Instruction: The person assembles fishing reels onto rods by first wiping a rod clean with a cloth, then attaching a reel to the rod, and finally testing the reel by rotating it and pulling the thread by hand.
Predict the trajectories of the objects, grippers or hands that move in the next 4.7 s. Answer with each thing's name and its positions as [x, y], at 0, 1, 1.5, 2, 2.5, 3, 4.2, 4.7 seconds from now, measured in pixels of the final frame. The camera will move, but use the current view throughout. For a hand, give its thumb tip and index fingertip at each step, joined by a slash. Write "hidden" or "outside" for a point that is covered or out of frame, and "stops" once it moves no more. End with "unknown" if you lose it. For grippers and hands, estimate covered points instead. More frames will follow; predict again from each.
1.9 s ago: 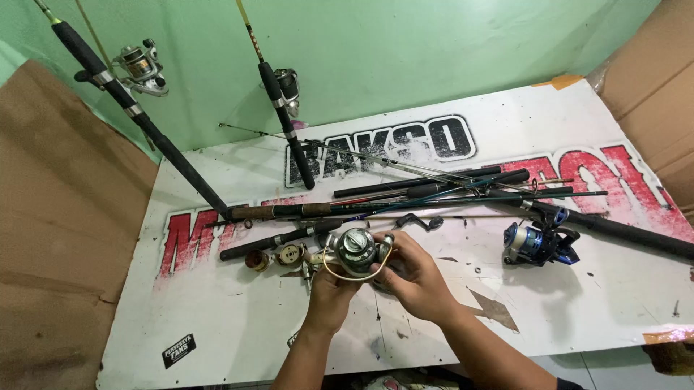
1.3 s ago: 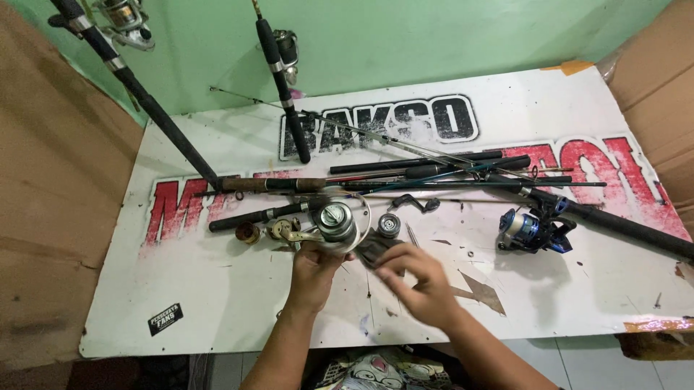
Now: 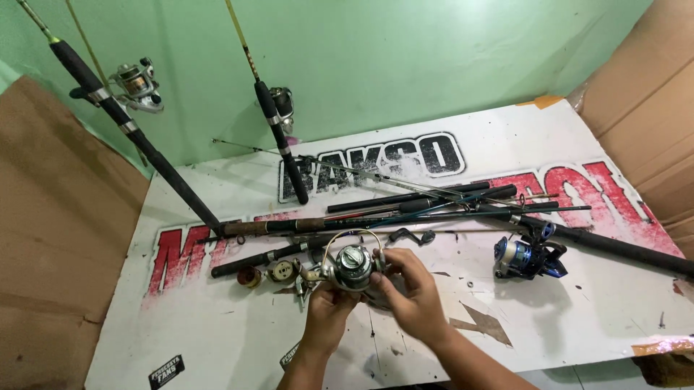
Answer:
silver spinning reel with gold bail: [352, 264] [334, 264] [340, 267] [341, 267] [341, 265] [330, 260] [334, 263] [338, 263]
left hand: [358, 291]/[358, 280] [349, 286]/[352, 273] [349, 292]/[350, 280] [349, 290]/[351, 282] [354, 290]/[354, 277] [344, 282]/[347, 270] [346, 285]/[349, 275] [349, 285]/[350, 274]
right hand: [375, 279]/[377, 257] [393, 279]/[391, 281] [394, 279]/[390, 280] [369, 291]/[373, 244] [366, 292]/[364, 269] [383, 294]/[388, 296] [392, 282]/[396, 287] [390, 280]/[386, 264]

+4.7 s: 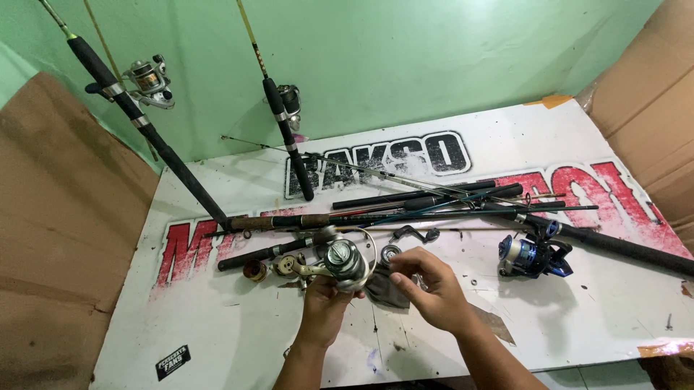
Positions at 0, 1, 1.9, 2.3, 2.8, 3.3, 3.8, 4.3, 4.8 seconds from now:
silver spinning reel with gold bail: [343, 260] [334, 252] [338, 258] [353, 260] [334, 260] [329, 259] [355, 263] [358, 268] [362, 263]
right hand: [395, 279]/[391, 262] [382, 293]/[382, 291] [396, 279]/[393, 278] [377, 285]/[382, 246] [373, 323]/[374, 317] [424, 283]/[425, 274] [375, 294]/[387, 245] [365, 290]/[386, 236] [356, 288]/[363, 256]

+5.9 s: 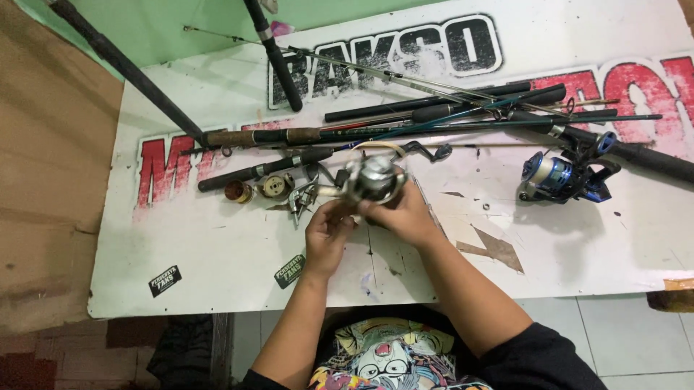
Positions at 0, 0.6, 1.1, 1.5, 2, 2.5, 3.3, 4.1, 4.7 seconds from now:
silver spinning reel with gold bail: [372, 181] [350, 210] [348, 227] [337, 234] stops
blue fishing rod with black grip: [363, 143] [362, 143] [353, 140] [303, 111] [343, 124] [385, 137] [418, 207] [443, 202] [415, 185]
grey cloth: [349, 274] [349, 274] [349, 274] [349, 274] [366, 260] outside outside [332, 381] [319, 359]
left hand: [349, 218]/[346, 202] [307, 169]/[301, 149] [290, 180]/[284, 162] [292, 181]/[312, 166] [316, 190]/[339, 178] [339, 208]/[353, 187] [355, 260]/[348, 230] [352, 262]/[353, 249] [350, 259]/[356, 249]
right hand: [362, 208]/[364, 180] [352, 232]/[352, 195] [346, 231]/[365, 190] [426, 193]/[438, 173] [382, 230]/[380, 217] [441, 201]/[437, 197] [442, 195]/[443, 175] [424, 223]/[417, 211] [390, 238]/[389, 234]

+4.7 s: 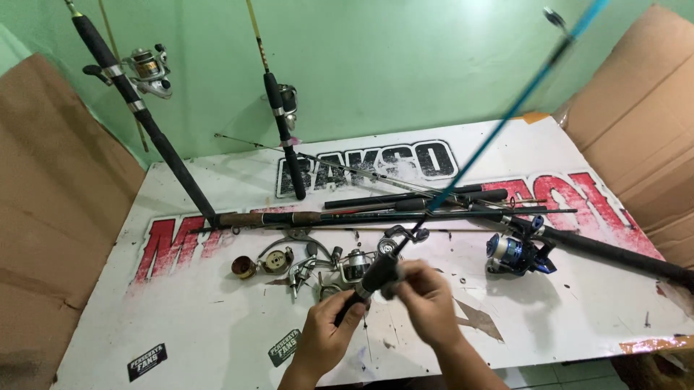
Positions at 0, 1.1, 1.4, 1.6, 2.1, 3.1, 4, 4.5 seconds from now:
blue fishing rod with black grip: [414, 232] [440, 218] [442, 215] [452, 220] [472, 219] [441, 191] [440, 198] [443, 191]
grey cloth: [393, 282] [371, 276] [371, 274] [366, 285] [374, 273] [381, 262] [388, 283] [380, 287]
left hand: [362, 302]/[363, 301] [366, 303]/[358, 291] [363, 301]/[361, 299] [362, 299]/[363, 301] [368, 305]/[360, 289] [359, 285]/[357, 279] [367, 293]/[359, 287] [370, 289]/[360, 280]
right hand: [394, 285]/[393, 281] [392, 284]/[386, 269] [392, 286]/[385, 271] [384, 296]/[376, 270] [399, 284]/[392, 260] [402, 272]/[391, 249] [397, 280]/[395, 273] [387, 284]/[388, 276]

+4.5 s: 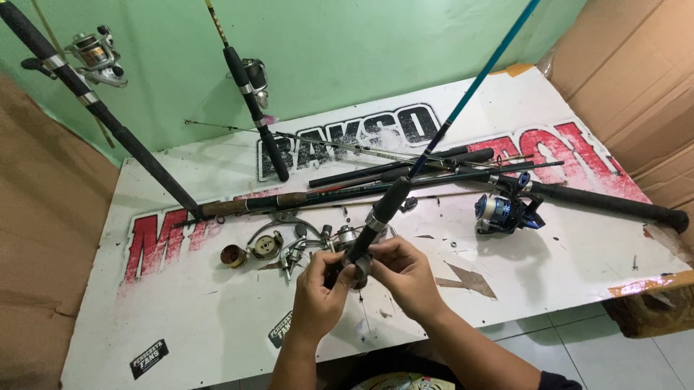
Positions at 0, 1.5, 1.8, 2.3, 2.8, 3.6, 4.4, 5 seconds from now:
blue fishing rod with black grip: [421, 161] [431, 171] [430, 171] [433, 181] [422, 174] [430, 180] [445, 191] [444, 193]
grey cloth: [362, 266] [366, 260] [366, 265] [367, 273] [365, 267] [382, 259] [385, 264] [387, 266]
right hand: [371, 263]/[371, 254] [376, 264]/[376, 253] [378, 265]/[377, 254] [374, 269]/[373, 255] [370, 263]/[367, 252] [392, 250]/[392, 235] [393, 257]/[389, 244] [394, 257]/[389, 246]

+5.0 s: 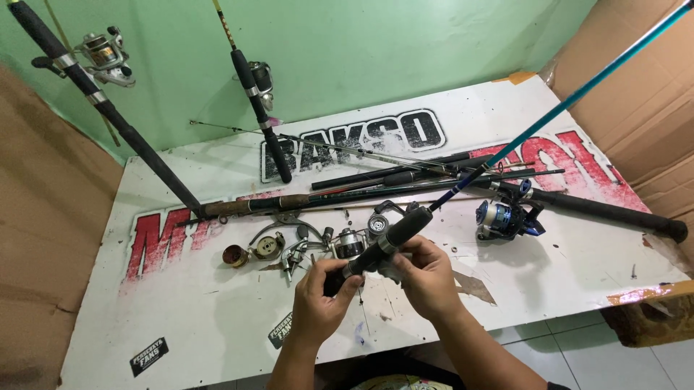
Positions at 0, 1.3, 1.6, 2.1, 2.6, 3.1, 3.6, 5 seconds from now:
blue fishing rod with black grip: [449, 195] [454, 185] [450, 178] [456, 158] [448, 166] [458, 174] [452, 175] [441, 167]
grey cloth: [391, 266] [386, 267] [375, 275] [379, 264] [374, 270] [381, 264] [375, 274] [367, 269]
left hand: [359, 280]/[343, 266] [364, 274]/[356, 253] [359, 272]/[350, 259] [359, 266]/[352, 257] [368, 277]/[354, 262] [362, 278]/[356, 259] [362, 282]/[351, 269] [353, 269]/[346, 262]
right hand: [398, 258]/[393, 246] [389, 259]/[384, 248] [377, 268]/[372, 256] [383, 257]/[380, 245] [380, 265]/[373, 252] [386, 260]/[384, 246] [382, 268]/[377, 255] [376, 268]/[368, 253]

